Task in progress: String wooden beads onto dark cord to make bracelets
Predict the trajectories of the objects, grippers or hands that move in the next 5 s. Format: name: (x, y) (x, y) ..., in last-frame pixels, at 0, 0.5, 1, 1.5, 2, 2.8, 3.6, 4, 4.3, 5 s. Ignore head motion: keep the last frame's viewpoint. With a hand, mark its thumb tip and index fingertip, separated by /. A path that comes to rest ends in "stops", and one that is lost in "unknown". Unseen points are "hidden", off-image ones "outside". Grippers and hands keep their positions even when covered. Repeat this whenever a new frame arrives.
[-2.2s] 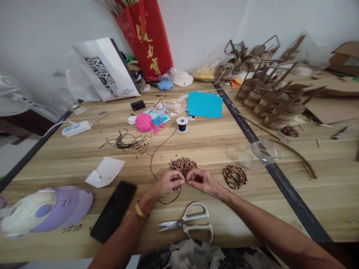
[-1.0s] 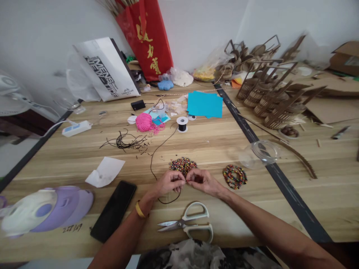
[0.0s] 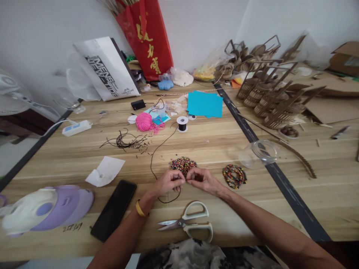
right hand: (187, 182)/(188, 182) (186, 183)/(188, 182) (186, 183)/(188, 183) (186, 184)/(188, 183) (186, 185)/(188, 184) (188, 182)/(188, 184) (188, 182)/(189, 184) (187, 182)/(189, 185) (187, 184)/(188, 186) (202, 161)/(203, 170)

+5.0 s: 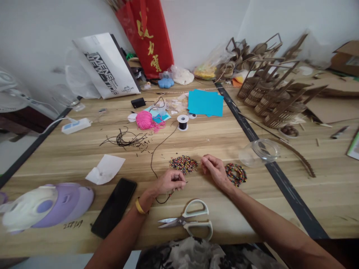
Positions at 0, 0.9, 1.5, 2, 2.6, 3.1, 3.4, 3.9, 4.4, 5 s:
right hand: (203, 159)/(204, 168) (197, 171)/(196, 173) (197, 172)/(196, 174) (196, 174)/(195, 176) (191, 180)/(191, 181) (188, 184)/(190, 184) stops

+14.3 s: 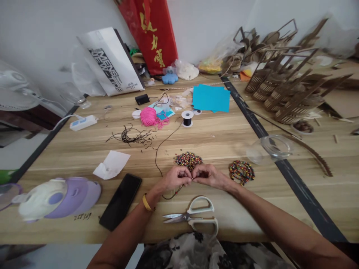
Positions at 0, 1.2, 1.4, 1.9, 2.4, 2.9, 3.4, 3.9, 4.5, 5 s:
left hand: (194, 182)/(190, 181) (192, 182)/(189, 182) (192, 182)/(188, 182) (183, 187)/(180, 186) (180, 182)/(177, 181) (181, 179)/(178, 178) (183, 173)/(179, 174) stops
right hand: (193, 182)/(195, 181) (195, 178)/(196, 180) (197, 172)/(199, 175) (198, 169)/(196, 170) (185, 174)/(183, 174) (183, 172)/(184, 173) (183, 171)/(183, 173) (187, 170)/(183, 170) (187, 170)/(184, 172) (185, 174)/(184, 176)

